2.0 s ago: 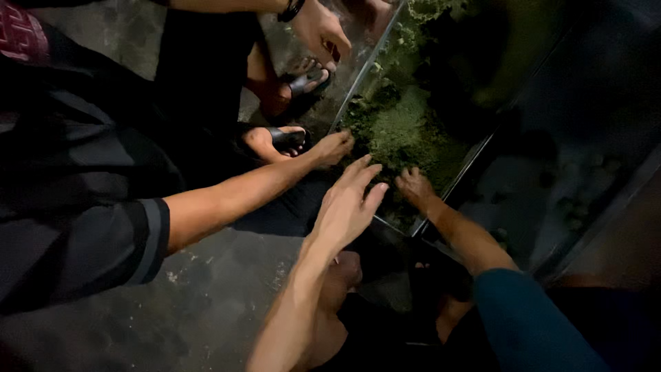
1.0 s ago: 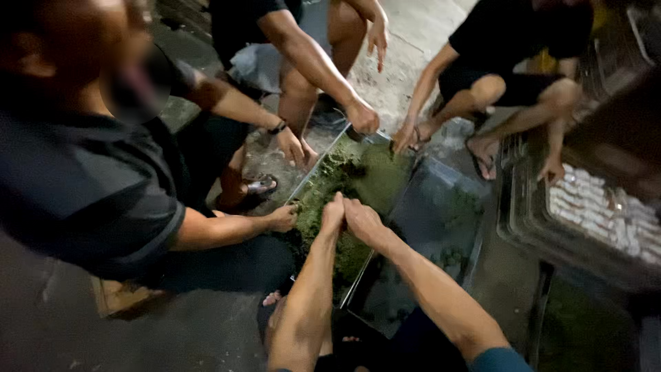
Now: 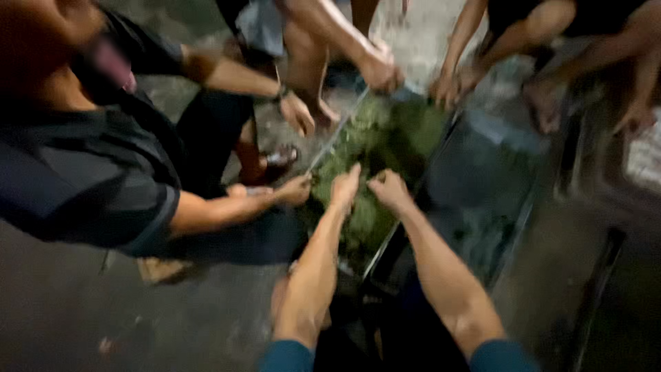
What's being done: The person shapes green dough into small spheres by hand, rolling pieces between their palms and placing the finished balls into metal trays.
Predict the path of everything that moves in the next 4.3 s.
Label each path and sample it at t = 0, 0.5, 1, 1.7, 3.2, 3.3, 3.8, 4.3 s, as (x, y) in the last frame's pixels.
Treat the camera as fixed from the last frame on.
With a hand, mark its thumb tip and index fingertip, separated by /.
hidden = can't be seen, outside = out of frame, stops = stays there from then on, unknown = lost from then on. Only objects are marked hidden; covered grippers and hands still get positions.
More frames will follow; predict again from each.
left hand: (357, 165)/(357, 181) (355, 173)/(349, 182) (359, 177)/(355, 193) (365, 169)/(361, 187) (356, 161)/(361, 176) (357, 164)/(364, 170) (345, 166)/(349, 184) (342, 159)/(346, 175)
right hand: (370, 180)/(379, 179) (367, 177)/(379, 183) (377, 176)/(380, 179) (403, 159)/(397, 174) (420, 155)/(413, 177) (408, 160)/(398, 164) (393, 160)/(394, 186) (396, 157)/(388, 181)

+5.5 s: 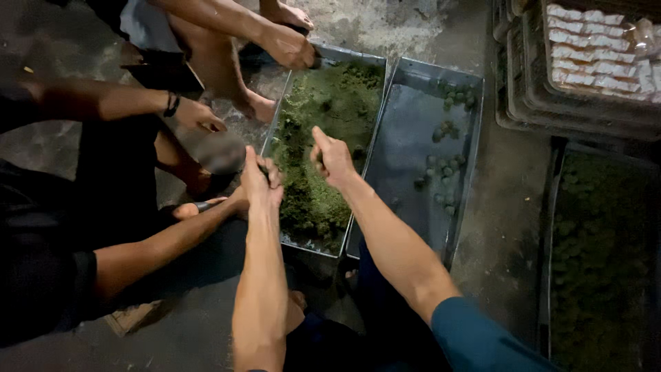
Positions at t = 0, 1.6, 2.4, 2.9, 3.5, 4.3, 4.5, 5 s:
green dough ball: (264, 174) (287, 165) hidden hidden hidden hidden hidden hidden
left hand: (248, 148)/(263, 160) (283, 156)/(288, 150) (274, 141)/(295, 150) (287, 147)/(300, 165) (343, 174)/(337, 168) (292, 184)/(286, 180) (294, 170)/(287, 173) (286, 166)/(297, 176)
right hand: (317, 129)/(318, 152) (317, 157)/(314, 158) (306, 160)/(304, 163) (333, 144)/(335, 159) (369, 188)/(369, 185) (336, 225)/(336, 219) (323, 200)/(324, 181) (295, 185)/(295, 166)

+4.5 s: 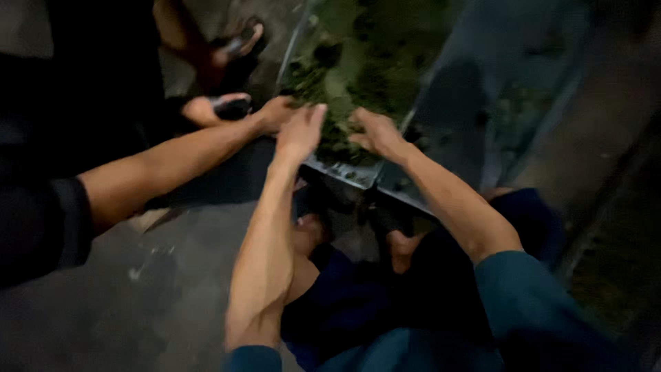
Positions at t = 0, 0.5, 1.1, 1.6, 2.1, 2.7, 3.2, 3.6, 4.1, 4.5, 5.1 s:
left hand: (322, 101)/(310, 101) (309, 91)/(321, 103) (308, 90)/(317, 102) (325, 109)/(326, 116) (330, 110)/(336, 117) (316, 109)/(318, 118) (324, 113)/(317, 118) (321, 100)/(329, 113) (318, 81)/(319, 111) (313, 74)/(313, 106) (296, 68)/(305, 94)
right hand: (351, 138)/(353, 111) (322, 121)/(322, 95) (326, 128)/(326, 123) (328, 124)/(340, 117) (337, 134)/(341, 119) (338, 123)/(342, 116) (347, 122)/(356, 118) (336, 109)/(345, 105) (328, 118)/(330, 117) (338, 73)/(355, 98) (364, 56)/(363, 90)

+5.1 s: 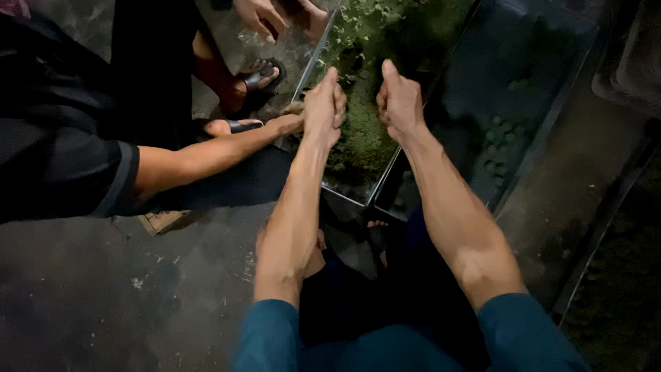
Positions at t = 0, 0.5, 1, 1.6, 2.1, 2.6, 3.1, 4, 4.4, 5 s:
green dough ball: hidden (390, 92) (383, 87) (381, 94) (367, 96) hidden hidden hidden hidden hidden
left hand: (330, 70)/(335, 92) (316, 71)/(331, 84) (309, 74)/(326, 80) (320, 82)/(337, 89) (320, 80)/(336, 86) (322, 74)/(331, 89) (318, 67)/(332, 90) (388, 126)/(391, 135) (392, 126)/(384, 119) (340, 145)/(333, 132)
right hand: (386, 65)/(383, 93) (396, 58)/(386, 79) (385, 62)/(376, 77) (380, 69)/(373, 80) (371, 72)/(366, 79) (369, 65)/(372, 88) (373, 61)/(375, 91) (405, 157)/(408, 156) (405, 169)/(403, 158) (353, 184)/(348, 171)

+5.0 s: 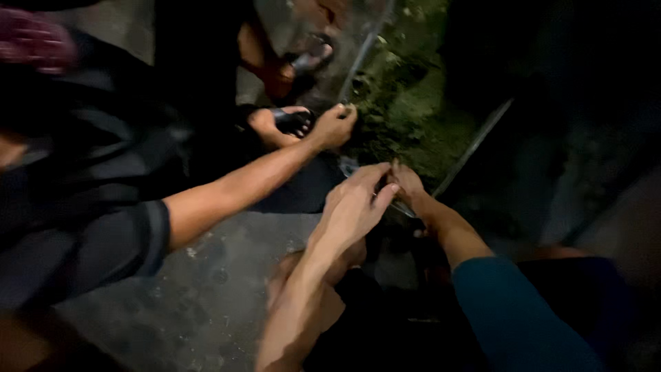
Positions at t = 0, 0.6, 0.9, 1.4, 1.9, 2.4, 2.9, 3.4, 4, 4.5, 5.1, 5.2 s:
left hand: (393, 191)/(385, 169) (393, 212)/(388, 189) (396, 213)/(390, 190) (387, 152)/(376, 157) (391, 112)/(400, 125) (385, 121)/(383, 134) (381, 129)/(379, 130) (375, 116)/(365, 124) (379, 118)/(374, 128) (380, 120)/(375, 129) (381, 111)/(377, 125) (380, 112)/(377, 126)
right hand: (393, 188)/(389, 172) (401, 207)/(397, 197) (409, 213)/(405, 207) (402, 170)/(411, 147) (401, 168)/(394, 129) (395, 147)/(398, 137) (391, 144)/(400, 135) (391, 140)/(404, 127) (394, 120)/(407, 118) (392, 115)/(404, 121) (392, 116)/(398, 115) (392, 114)/(398, 113)

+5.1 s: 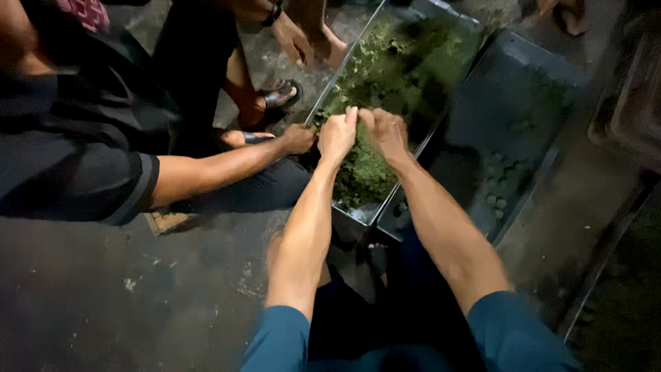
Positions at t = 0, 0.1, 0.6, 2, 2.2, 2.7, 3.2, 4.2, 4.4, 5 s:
green dough ball: hidden hidden hidden hidden (394, 125) hidden hidden (414, 124) hidden hidden
left hand: (355, 110)/(352, 126) (355, 111)/(351, 127) (348, 109)/(349, 127) (356, 112)/(358, 131) (363, 126)/(369, 130) (368, 121)/(374, 134) (360, 107)/(365, 134) (343, 100)/(357, 117) (350, 101)/(352, 126) (353, 101)/(359, 125)
right hand: (363, 116)/(368, 118) (363, 114)/(367, 116) (378, 100)/(379, 115) (387, 99)/(386, 121) (395, 106)/(390, 111) (384, 111)/(386, 122) (405, 99)/(399, 127) (432, 96)/(416, 114) (419, 98)/(410, 126) (421, 100)/(413, 126)

